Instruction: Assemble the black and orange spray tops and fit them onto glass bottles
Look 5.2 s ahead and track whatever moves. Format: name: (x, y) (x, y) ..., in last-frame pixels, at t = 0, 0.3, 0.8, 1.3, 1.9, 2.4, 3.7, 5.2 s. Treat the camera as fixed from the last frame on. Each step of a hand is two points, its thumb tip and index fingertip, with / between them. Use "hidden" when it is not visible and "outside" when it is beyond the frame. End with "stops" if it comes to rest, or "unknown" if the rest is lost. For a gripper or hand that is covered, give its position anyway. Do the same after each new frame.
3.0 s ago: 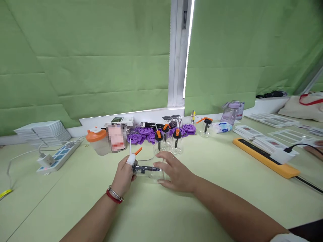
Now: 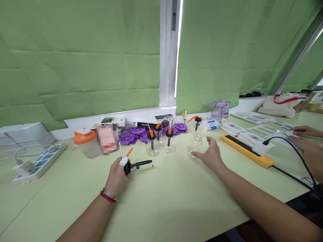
black cap with metal spout: (128, 167) (131, 170) (138, 166) (141, 168) (142, 172) stops
orange lever handle: (129, 153) (134, 154) (134, 166) (144, 183) (149, 186) stops
black pump tube: (144, 163) (149, 166) (152, 164) (152, 168) stops
left hand: (128, 158)/(130, 163) (132, 160)/(135, 164) (138, 173)/(131, 154) (148, 167)/(147, 166) (146, 173)/(147, 174) stops
right hand: (192, 151)/(206, 137) (164, 174)/(157, 163) (155, 167)/(147, 166) (156, 170)/(155, 165) (154, 170)/(152, 163) (154, 170)/(152, 169) stops

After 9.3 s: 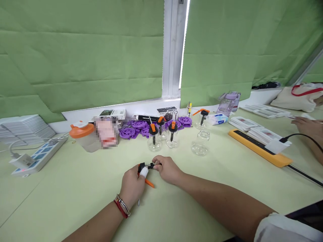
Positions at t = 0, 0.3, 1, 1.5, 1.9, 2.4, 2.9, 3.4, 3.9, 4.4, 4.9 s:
orange lever handle: (149, 184) (149, 184) (149, 184) (151, 185) (151, 185) (150, 185) (150, 184) (150, 185) (151, 186) (147, 190) (147, 189)
left hand: (145, 169)/(146, 172) (144, 170)/(145, 171) (145, 169)/(146, 172) (147, 170)/(146, 171) (146, 170)/(145, 170) (146, 169)/(145, 172) (145, 169)/(145, 171) (145, 170)/(145, 171) (146, 172)/(145, 170) (147, 167)/(144, 169) (153, 169)/(151, 169)

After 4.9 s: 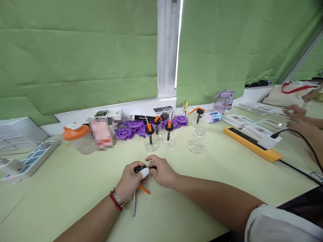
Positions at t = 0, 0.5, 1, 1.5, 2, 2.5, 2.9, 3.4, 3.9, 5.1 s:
black cap with metal spout: (137, 170) (139, 166) (139, 165) (139, 165) (139, 165) (139, 166) (139, 166) (139, 166) (139, 166) (125, 174)
orange lever handle: (144, 190) (146, 186) (146, 185) (146, 185) (145, 186) (145, 186) (145, 186) (144, 187) (145, 187) (119, 178)
black pump tube: (152, 168) (151, 167) (151, 167) (151, 167) (151, 167) (152, 167) (152, 168) (154, 168) (155, 166) (167, 157)
left hand: (150, 169)/(149, 169) (148, 168)/(148, 167) (148, 167)/(148, 166) (149, 167)/(149, 167) (148, 168)/(148, 167) (147, 168)/(148, 166) (147, 169)/(148, 166) (148, 168)/(148, 168) (147, 168)/(147, 167) (150, 165)/(150, 162)
right hand: (151, 171)/(145, 162) (148, 167)/(149, 167) (147, 164)/(149, 166) (147, 164)/(149, 167) (149, 165)/(149, 166) (151, 165)/(150, 167) (150, 165)/(149, 166) (156, 164)/(153, 165) (155, 169)/(152, 169) (172, 158)/(169, 159)

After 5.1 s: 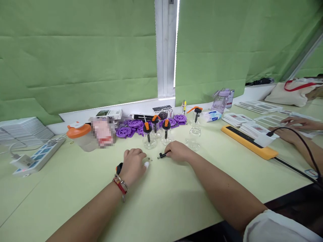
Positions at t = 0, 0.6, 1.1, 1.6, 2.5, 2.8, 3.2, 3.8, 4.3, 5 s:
black cap with metal spout: (120, 169) (120, 169) (120, 169) (120, 169) (120, 169) (120, 169) (120, 169) (126, 172) (126, 179) (117, 172)
orange lever handle: (117, 169) (117, 169) (117, 169) (117, 169) (117, 169) (117, 169) (117, 169) (118, 193) (113, 195) (109, 184)
small metal spring: hidden (159, 155) (160, 153) hidden hidden (165, 151) (162, 153) stops
left hand: (147, 162)/(148, 159) (152, 157)/(154, 160) (151, 154)/(155, 157) (159, 151)/(158, 153) (157, 150)/(158, 153) (158, 151)/(159, 154) (139, 145)/(140, 149) (125, 176)/(130, 161) (131, 182)/(133, 160) (122, 167)/(124, 161)
right hand: (169, 155)/(166, 157) (170, 154)/(168, 153) (168, 156)/(163, 154) (167, 156)/(163, 155) (166, 158)/(163, 151) (165, 158)/(163, 151) (164, 159)/(163, 151) (145, 164)/(143, 165) (133, 164)/(139, 172) (134, 171)/(136, 175)

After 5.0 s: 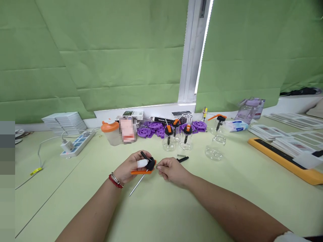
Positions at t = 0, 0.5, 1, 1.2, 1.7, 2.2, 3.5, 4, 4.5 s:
black cap with metal spout: (150, 163) (149, 158) (142, 160) (144, 161) (148, 157) (159, 135) (123, 153) (119, 159) (118, 158)
orange lever handle: (141, 173) (139, 166) (138, 165) (141, 167) (146, 173) hidden (137, 165) stops
glass bottle with spray top: (187, 138) (187, 138) (187, 138) (187, 138) (187, 138) (187, 138) (187, 138) (186, 137) (192, 131)
left hand: (149, 161)/(150, 156) (143, 157)/(146, 152) (144, 157)/(142, 157) (147, 160)/(144, 160) (148, 163)/(147, 150) (142, 161)/(145, 158) (124, 150)/(126, 150) (119, 155)/(117, 159) (118, 155)/(116, 158)
right hand: (157, 167)/(158, 172) (160, 166)/(159, 171) (159, 159)/(160, 162) (158, 159)/(159, 162) (152, 154)/(152, 156) (164, 136)/(162, 138) (154, 147)/(152, 145) (182, 131)/(194, 122) (185, 130)/(192, 126)

